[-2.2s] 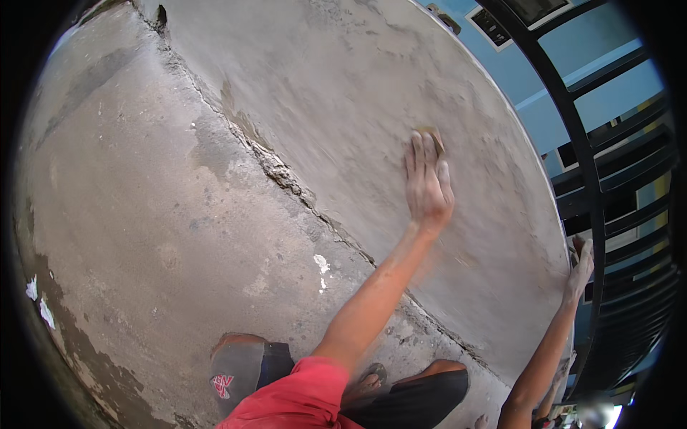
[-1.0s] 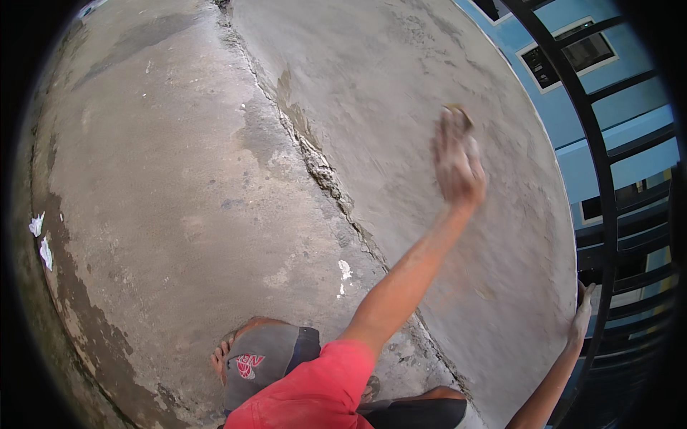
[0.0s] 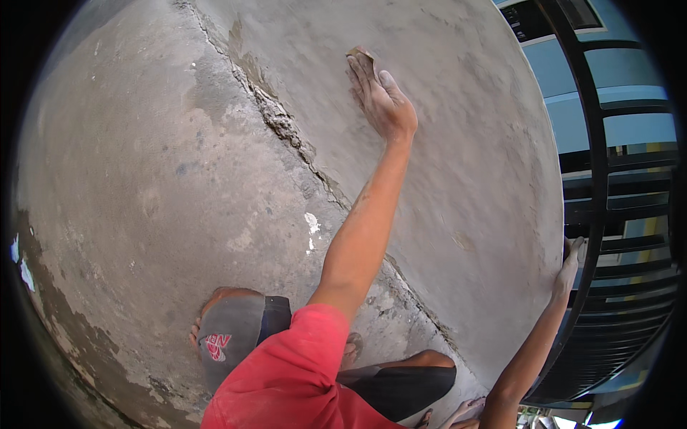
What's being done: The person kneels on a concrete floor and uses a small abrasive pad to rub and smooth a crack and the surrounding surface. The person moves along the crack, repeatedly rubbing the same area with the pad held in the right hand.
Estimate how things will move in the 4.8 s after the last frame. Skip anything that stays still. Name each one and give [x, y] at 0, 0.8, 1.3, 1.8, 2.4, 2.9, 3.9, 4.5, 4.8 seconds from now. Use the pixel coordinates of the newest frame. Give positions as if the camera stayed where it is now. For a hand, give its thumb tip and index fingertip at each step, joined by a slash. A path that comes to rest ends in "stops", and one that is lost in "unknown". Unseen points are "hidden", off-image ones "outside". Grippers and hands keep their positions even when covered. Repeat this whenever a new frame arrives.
small brown sandpaper piece: [361, 60] [361, 70] [369, 63] [405, 100] [427, 98] [400, 54] [432, 144] [445, 66] [460, 129]
left hand: [392, 75]/[368, 57] [382, 77]/[357, 63] [392, 76]/[369, 59] [426, 122]/[403, 95] [441, 126]/[421, 98] [429, 83]/[405, 60] [443, 154]/[423, 126] [467, 99]/[444, 68] [468, 137]/[451, 106]

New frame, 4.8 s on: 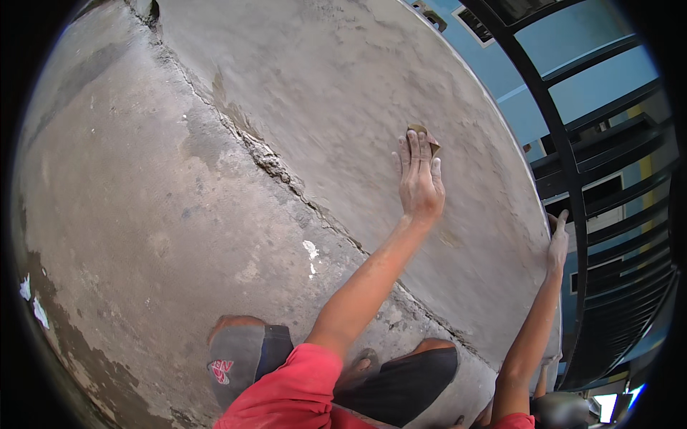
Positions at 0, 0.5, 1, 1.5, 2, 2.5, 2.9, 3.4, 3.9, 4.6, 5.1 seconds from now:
small brown sandpaper piece: [422, 138] [400, 89] [341, 46] [334, 43] [362, 76] [415, 123] [408, 117] [429, 97] [440, 86] [362, 152] [355, 173]
left hand: [430, 144]/[411, 119] [411, 103]/[389, 80] [368, 62]/[345, 47] [364, 59]/[339, 44] [383, 88]/[362, 69] [429, 133]/[410, 107] [420, 129]/[402, 103] [437, 106]/[419, 80] [454, 113]/[437, 85] [374, 155]/[355, 139] [365, 175]/[348, 162]

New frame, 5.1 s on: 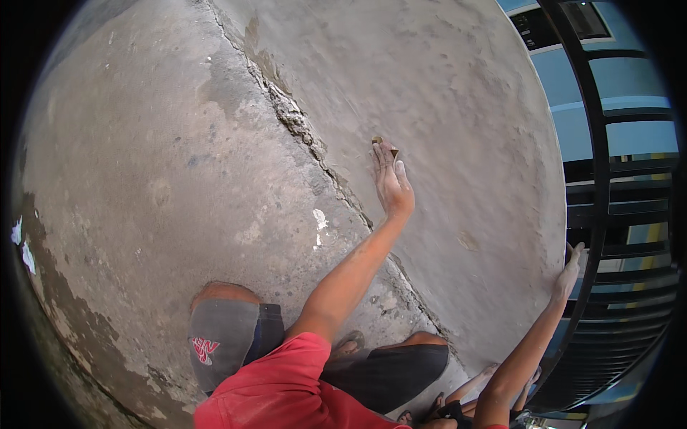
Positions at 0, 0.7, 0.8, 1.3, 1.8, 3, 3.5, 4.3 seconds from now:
small brown sandpaper piece: [384, 148] [313, 72] [334, 95] [342, 114] [351, 152] [308, 91] [314, 88] [346, 69]
left hand: [395, 153]/[378, 135] [334, 78]/[321, 72] [354, 103]/[338, 90] [353, 119]/[336, 105] [358, 150]/[345, 136] [317, 93]/[307, 85] [317, 83]/[302, 71] [346, 72]/[331, 57]
right hand: [583, 245]/[563, 243] [583, 246]/[563, 243] [582, 247]/[563, 244] [582, 248]/[564, 245] [583, 249]/[564, 246] [582, 253]/[565, 250] [582, 258]/[567, 256] [579, 263]/[563, 261]

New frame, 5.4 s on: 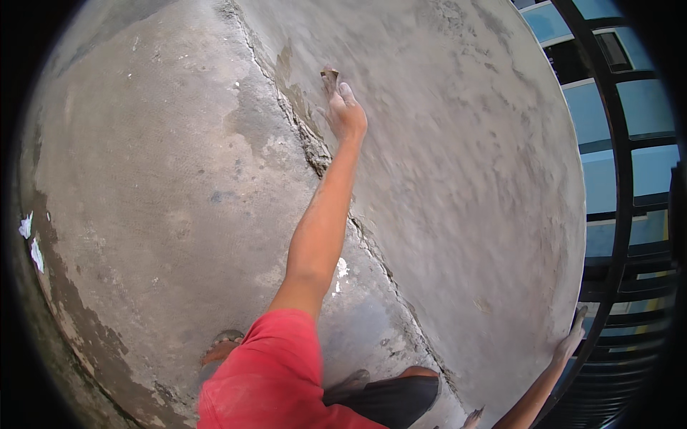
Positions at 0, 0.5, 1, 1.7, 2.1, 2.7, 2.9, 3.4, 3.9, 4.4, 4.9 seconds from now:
small brown sandpaper piece: [330, 78] [348, 76] [338, 73] [312, 45] [345, 55] [297, 21] [392, 53] [428, 88] [482, 149] [396, 168] [342, 153]
left hand: [351, 89]/[338, 79] [366, 89]/[355, 76] [356, 82]/[344, 70] [335, 53]/[323, 47] [349, 63]/[338, 48] [317, 27]/[312, 26] [388, 60]/[378, 39] [425, 98]/[412, 70] [485, 163]/[471, 133] [424, 186]/[411, 163] [364, 166]/[353, 162]

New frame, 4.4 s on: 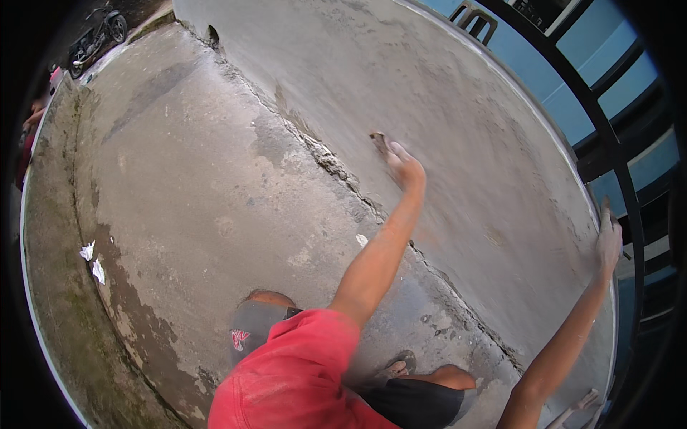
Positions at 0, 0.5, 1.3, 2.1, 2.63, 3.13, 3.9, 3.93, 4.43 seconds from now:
small brown sandpaper piece: [379, 140] [346, 149] [391, 203] [376, 187] [389, 198] [401, 195] [416, 204] [412, 196] [389, 174]
left hand: [404, 145]/[393, 135] [364, 153]/[360, 155] [404, 209]/[394, 202] [394, 198]/[383, 189] [400, 202]/[387, 191] [410, 203]/[400, 192] [421, 207]/[411, 196] [417, 200]/[406, 188] [406, 186]/[394, 178]
right hand: [610, 208]/[613, 218] [616, 207]/[614, 215] [631, 219]/[622, 229] [635, 221]/[627, 229] [628, 213]/[620, 225] [627, 207]/[621, 219] stops

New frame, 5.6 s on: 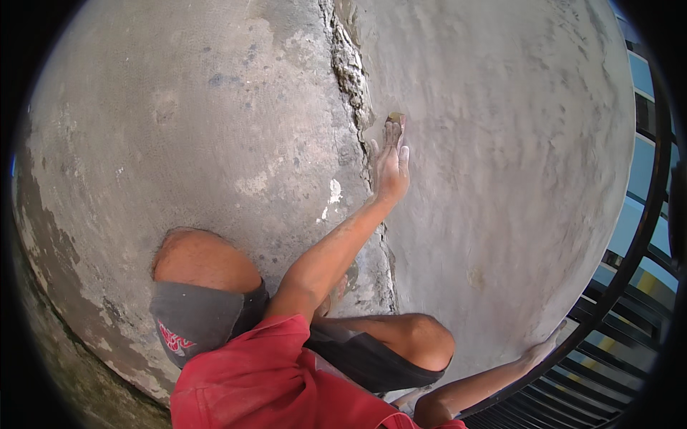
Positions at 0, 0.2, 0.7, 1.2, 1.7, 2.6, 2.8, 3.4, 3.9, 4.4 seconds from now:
small brown sandpaper piece: [395, 124] [373, 61] [409, 97] [427, 95] [413, 77] [441, 84] [447, 109] [431, 78] [443, 109] [452, 86]
left hand: [404, 134]/[395, 111] [391, 84]/[380, 63] [416, 107]/[404, 85] [430, 108]/[417, 83] [427, 104]/[417, 79] [452, 108]/[437, 80] [454, 127]/[440, 99] [446, 113]/[432, 87] [449, 126]/[441, 100] [466, 126]/[454, 93]

